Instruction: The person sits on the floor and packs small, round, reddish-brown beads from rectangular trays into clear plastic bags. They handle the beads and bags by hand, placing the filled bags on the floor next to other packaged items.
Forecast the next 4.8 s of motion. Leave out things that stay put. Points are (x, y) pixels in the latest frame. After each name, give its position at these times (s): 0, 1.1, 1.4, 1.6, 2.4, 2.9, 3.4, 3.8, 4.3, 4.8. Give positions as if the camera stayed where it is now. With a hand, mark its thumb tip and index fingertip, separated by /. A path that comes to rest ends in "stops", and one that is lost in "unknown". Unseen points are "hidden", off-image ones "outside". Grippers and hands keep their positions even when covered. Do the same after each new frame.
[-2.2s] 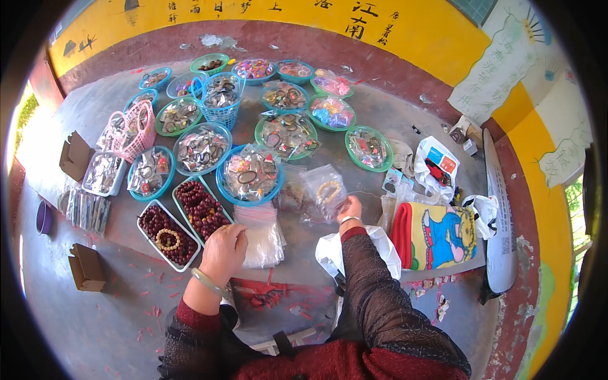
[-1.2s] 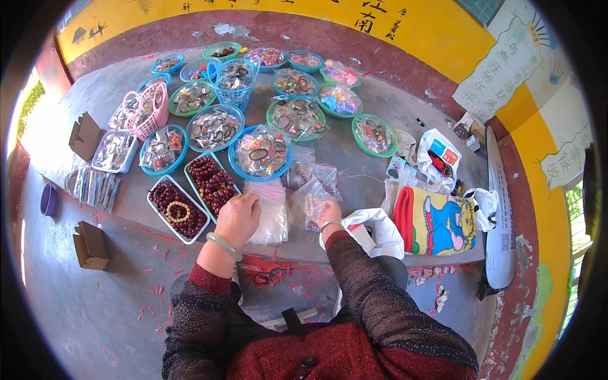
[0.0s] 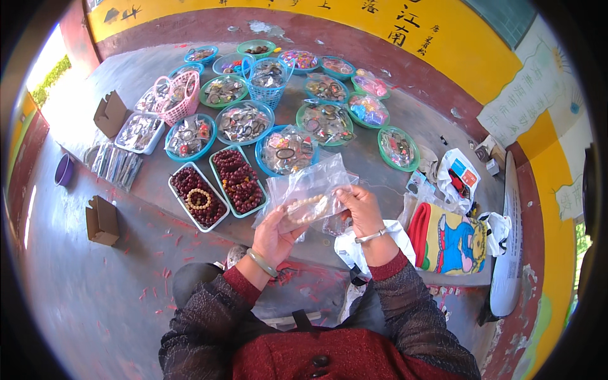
clear zip bag: (309, 193) (341, 183) (335, 181) (328, 184) (308, 179) (279, 215) (283, 213) (283, 213) hidden hidden
cream bead bracelet: (307, 209) (242, 182) (226, 161) stops
clear zip bag: (347, 188) (347, 188) (347, 188) (347, 188) (347, 188) (347, 188) (333, 218) (339, 196) (321, 199) (313, 197)
dark red bead bracelet: hidden hidden hidden hidden hidden (335, 220) (335, 223) (343, 205) (326, 202) (315, 198)
left hand: (282, 208)/(295, 202) (238, 180)/(239, 175) (223, 157)/(226, 154) (227, 158)/(230, 155) (235, 144)/(239, 139) (240, 170)/(245, 165) (250, 174)/(253, 169) (264, 173)/(269, 169) (290, 185)/(309, 189) (282, 192)/(308, 191)
right hand: (339, 193)/(335, 194) (363, 179)/(357, 180) (358, 181)/(353, 183) (354, 184)/(349, 188) (317, 199)/(314, 191) (288, 236)/(285, 224) (340, 221)/(352, 221) (356, 198)/(350, 197) (345, 185)/(334, 182) (343, 184)/(337, 180)

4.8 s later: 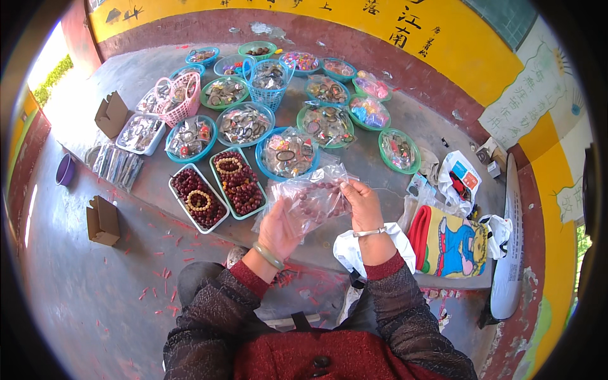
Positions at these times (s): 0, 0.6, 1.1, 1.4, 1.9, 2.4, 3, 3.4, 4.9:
clear zip bag: (312, 199) (306, 202) (325, 189) (337, 187) (321, 198) (307, 194) (308, 170) (282, 212) (281, 210)
dark red bead bracelet: (313, 201) (306, 207) (289, 199) (274, 211) (184, 174) (181, 181) hidden hidden hidden
left hand: (281, 195)/(307, 194) (284, 197)/(314, 193) (274, 191)/(291, 193) (268, 200)/(272, 200) (192, 169)/(188, 166) (174, 179)/(175, 177) (173, 175)/(172, 172) (205, 156)/(208, 147) (245, 189)/(252, 184)
right hand: (342, 187)/(336, 183) (331, 196)/(331, 184) (355, 183)/(353, 172) (368, 173)/(362, 169) (354, 179)/(348, 177) (336, 184)/(331, 181) (319, 190)/(318, 180) (280, 239)/(275, 229) (295, 201)/(299, 197)

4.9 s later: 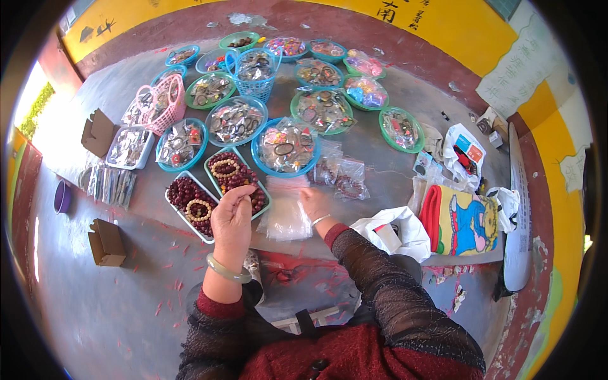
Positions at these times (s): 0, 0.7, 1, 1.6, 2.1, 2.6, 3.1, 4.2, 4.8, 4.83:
clear zip bag: (326, 166) (324, 163) (328, 170) (334, 201) (338, 200) (331, 201) (337, 197) (338, 212) (345, 220) (346, 218)
dark red bead bracelet: hidden hidden hidden (336, 209) (341, 210) (334, 210) (345, 195) (353, 210) (324, 220) (323, 219)
left hand: (247, 198)/(253, 190) (262, 200)/(267, 193) (265, 200)/(272, 193) (287, 209)/(295, 203) (293, 197)/(299, 192) (285, 202)/(292, 197) (283, 195)/(289, 193) (289, 196)/(317, 193) (300, 201)/(324, 200) (301, 200)/(323, 200)
right hand: (301, 195)/(304, 190) (321, 182)/(321, 161) (337, 190)/(326, 176) (338, 219)/(338, 224) (347, 217)/(346, 223) (349, 211)/(345, 212) (355, 179)/(351, 180) (367, 177)/(363, 181) (372, 187)/(366, 191) (374, 185)/(368, 188)

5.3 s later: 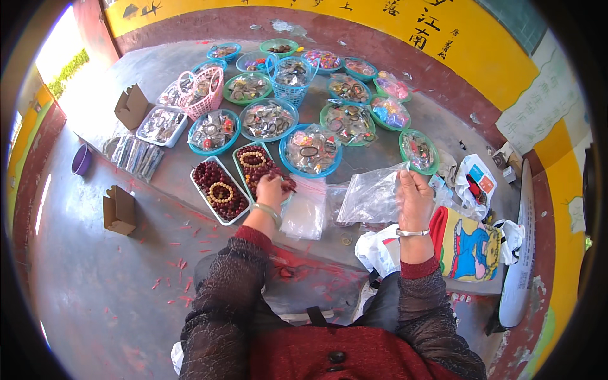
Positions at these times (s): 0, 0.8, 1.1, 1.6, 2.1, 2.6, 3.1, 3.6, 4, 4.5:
clear zip bag: (372, 197) (362, 197) (358, 197) (314, 198) (305, 204) (308, 208) (308, 208) (308, 208) (308, 208) hidden
dark red bead bracelet: (282, 181) (251, 157) (252, 156) hidden hidden hidden hidden hidden hidden hidden
clear zip bag: hidden hidden hidden (345, 195) (345, 195) (343, 198) (344, 202) (354, 205) (347, 171) (359, 177)
dark red bead bracelet: hidden hidden hidden hidden (344, 208) (345, 211) (346, 212) (356, 217) (354, 179) (380, 184)
left hand: (280, 178)/(279, 174) (252, 165)/(246, 155) (248, 162)/(242, 154) (268, 137)/(272, 126) (275, 153)/(280, 144) (276, 154)/(283, 148) (286, 160)/(291, 154) (288, 162)/(294, 157) (300, 160)/(302, 160) (323, 180)/(341, 177)

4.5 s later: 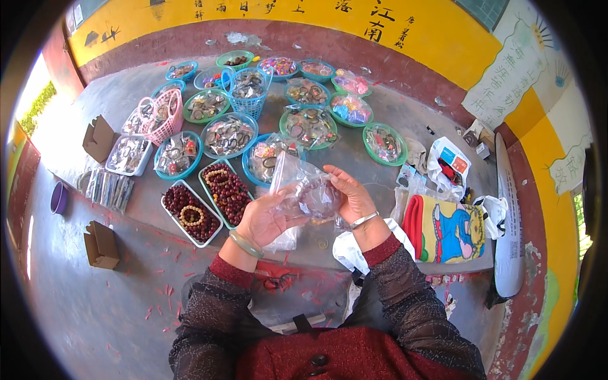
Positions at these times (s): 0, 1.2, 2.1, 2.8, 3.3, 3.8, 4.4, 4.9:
clear zip bag: (306, 188) (307, 192) (323, 194) (314, 200) (277, 221) stops
dark red bead bracelet: (317, 197) (297, 201) (185, 203) (175, 202) hidden hidden hidden hidden
left hand: (282, 191)/(300, 185) (280, 187)/(312, 187) (198, 198)/(197, 199) (186, 207)/(181, 203) (179, 185)/(181, 180) (185, 187)/(187, 186) (205, 194)/(203, 192) (199, 168)/(197, 163)
right hand: (335, 177)/(325, 170) (326, 176)/(333, 178) (338, 169)/(348, 178) (325, 182)/(328, 188) (289, 230)/(286, 234) (288, 240)/(287, 247) stops

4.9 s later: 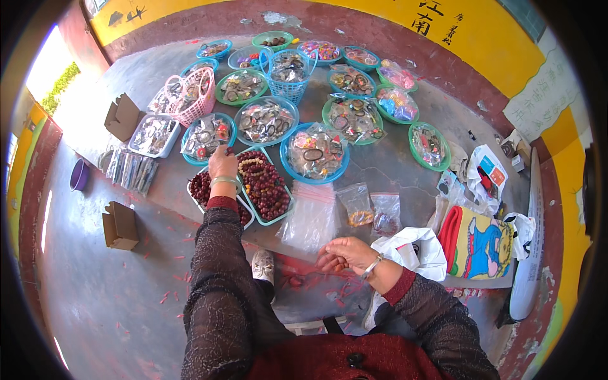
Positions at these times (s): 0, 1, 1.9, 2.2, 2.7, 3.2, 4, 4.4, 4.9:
clear zip bag: (356, 205) (355, 203) (358, 217) (365, 213) (365, 221) (367, 222) (384, 205) (369, 209) (314, 222)
amber bead bracelet: (360, 218) (358, 215) (375, 208) (380, 206) (383, 214) (349, 228) (271, 202) (270, 202) hidden
left hand: (231, 155)/(229, 149) (294, 181)/(298, 172) (330, 201)/(342, 201) (331, 201)/(348, 198) (333, 201)/(355, 202) (326, 197)/(354, 203) (271, 207)/(266, 199) (265, 208)/(257, 194) (274, 185)/(272, 176)
right hand: (329, 248)/(321, 254) (357, 228)/(358, 229) (384, 193)/(381, 191) (390, 186)/(387, 186) (385, 190)/(386, 185) (397, 191)/(399, 185) (404, 174)/(404, 171) (382, 179)/(383, 177) (305, 239)/(302, 230)

